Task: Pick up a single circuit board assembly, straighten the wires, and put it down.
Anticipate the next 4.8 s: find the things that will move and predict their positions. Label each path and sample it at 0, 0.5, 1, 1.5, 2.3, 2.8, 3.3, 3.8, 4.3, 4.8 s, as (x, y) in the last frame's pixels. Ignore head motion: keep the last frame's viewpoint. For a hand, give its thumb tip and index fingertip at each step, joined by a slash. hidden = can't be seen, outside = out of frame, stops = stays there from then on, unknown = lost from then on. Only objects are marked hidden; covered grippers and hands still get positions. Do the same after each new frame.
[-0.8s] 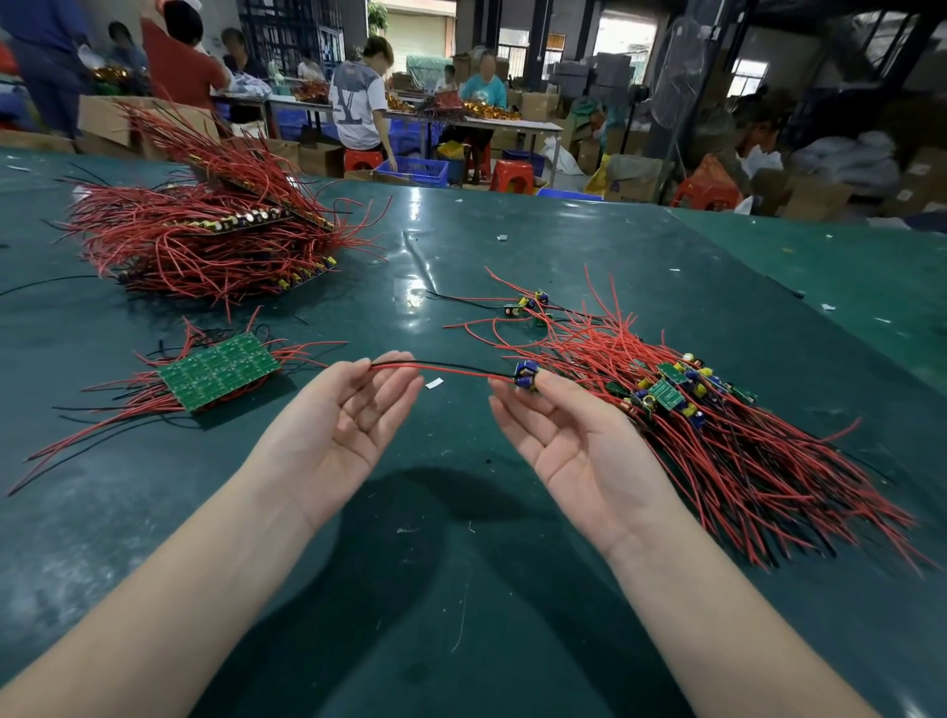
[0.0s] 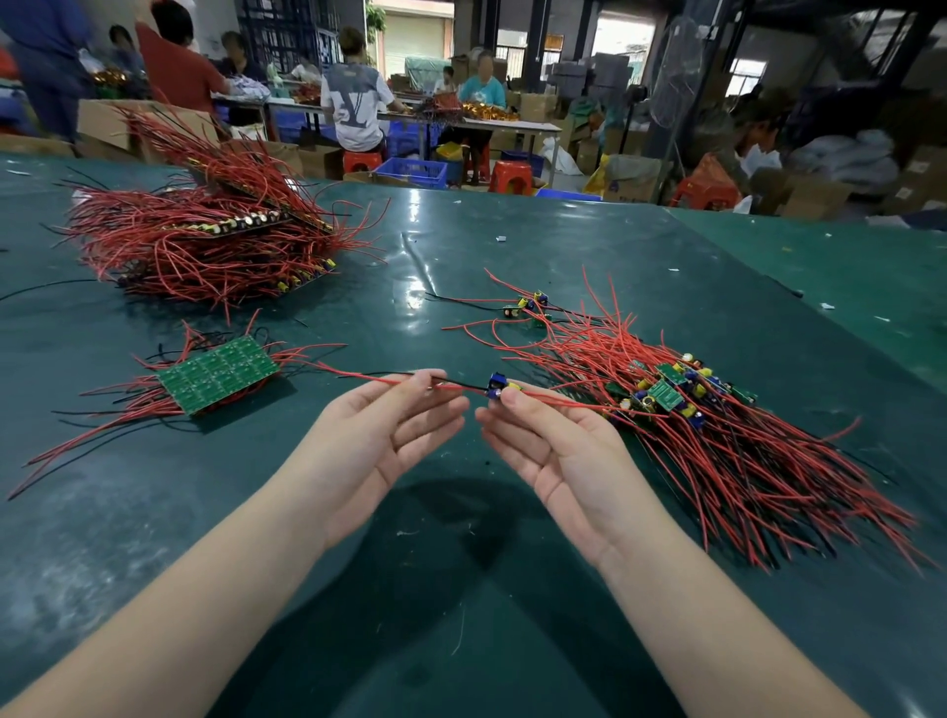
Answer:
small circuit board with red and black wires: (497, 386) (497, 392) (491, 394) (491, 393) (490, 390) (491, 391) (504, 380) (512, 380) (693, 336) (692, 358)
left hand: (426, 375)/(447, 377) (441, 394)/(454, 381) (434, 394)/(447, 388) (446, 403)/(450, 385) (455, 404)/(467, 399) (455, 413)/(476, 407) (438, 381)/(460, 370) (391, 365)/(413, 378) (395, 386)/(437, 396) (382, 381)/(423, 392)
right hand: (505, 399)/(494, 389) (506, 402)/(495, 398) (497, 406)/(484, 402) (498, 406)/(487, 392) (487, 404)/(486, 386) (496, 405)/(484, 389) (516, 397)/(500, 385) (517, 392)/(510, 384) (686, 342)/(687, 343) (670, 362)/(695, 360)

